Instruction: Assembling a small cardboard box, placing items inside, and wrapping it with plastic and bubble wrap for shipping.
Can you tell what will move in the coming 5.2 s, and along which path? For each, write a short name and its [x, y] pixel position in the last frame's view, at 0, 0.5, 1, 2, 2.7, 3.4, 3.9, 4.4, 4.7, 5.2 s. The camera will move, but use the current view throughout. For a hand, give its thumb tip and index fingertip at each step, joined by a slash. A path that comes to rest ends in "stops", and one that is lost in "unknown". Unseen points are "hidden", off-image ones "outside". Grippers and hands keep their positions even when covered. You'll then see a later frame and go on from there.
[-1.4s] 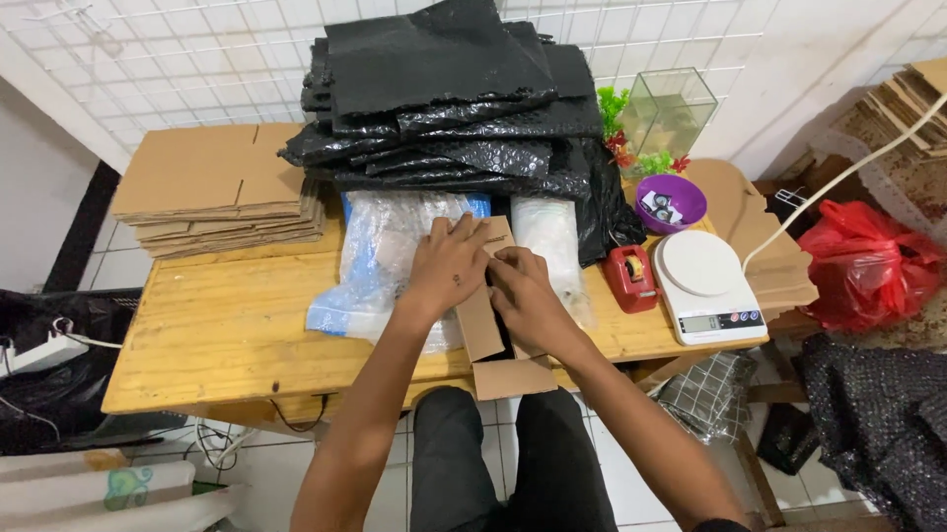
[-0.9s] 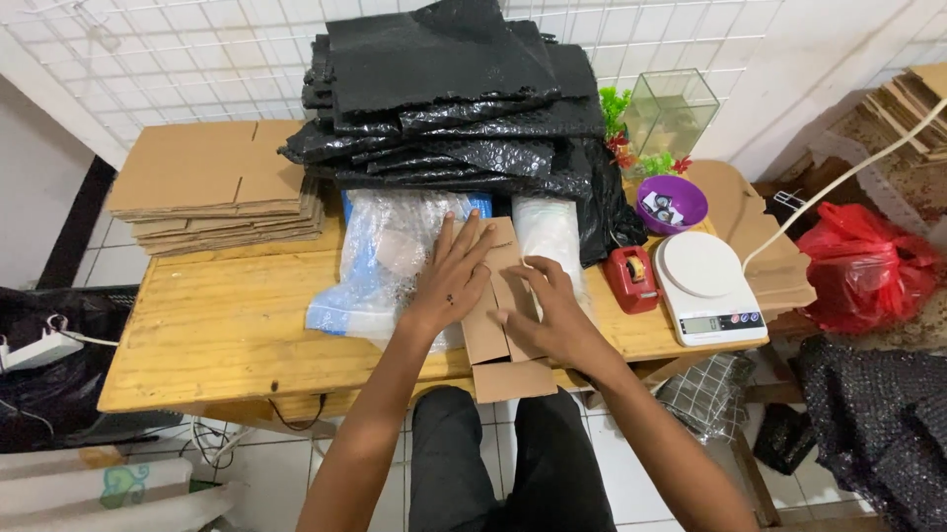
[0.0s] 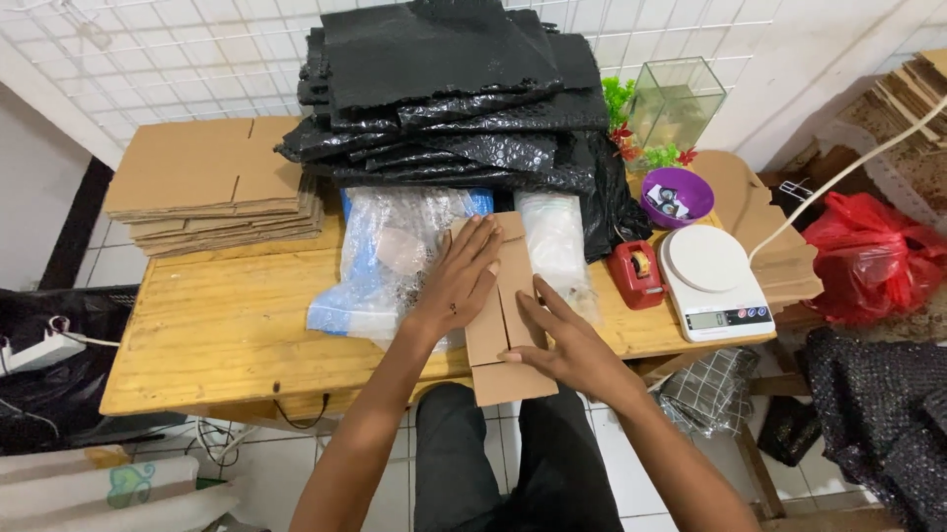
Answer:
left hand: [494, 263]/[501, 227] [473, 259]/[490, 234] [486, 285]/[492, 279] [510, 350]/[490, 357] [493, 336]/[497, 301] [537, 369]/[515, 310] [531, 357]/[529, 318] [533, 369]/[539, 330] stops
right hand: [504, 358]/[520, 291] [521, 343]/[497, 318] [530, 349]/[518, 331] [547, 319]/[539, 313] [501, 353]/[500, 321] [516, 335]/[516, 290] [512, 247]/[500, 224] [479, 223]/[473, 216] stops

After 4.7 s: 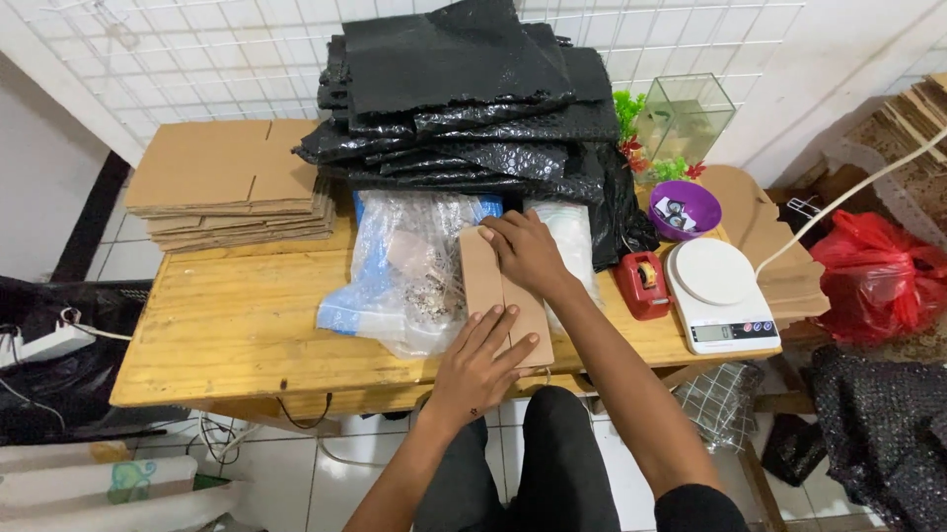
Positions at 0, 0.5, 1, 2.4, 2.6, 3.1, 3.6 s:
small cardboard box: [506, 296] [503, 298] [487, 295] [498, 399] [498, 399] [498, 399] hidden
black bubble wrap sheet: [456, 59] [456, 59] [449, 64] [493, 303] [501, 280] [512, 248] [556, 256]
left hand: [533, 371]/[538, 338] [532, 370]/[539, 339] [531, 374]/[534, 334] [467, 307]/[472, 285] [445, 327]/[436, 296] [444, 336]/[387, 298] [447, 330]/[400, 299]
right hand: [485, 231]/[480, 224] [487, 233]/[485, 227] [475, 142]/[475, 122] [527, 273]/[522, 256] [581, 177]/[585, 159] [640, 142]/[637, 127] [682, 159]/[666, 145]

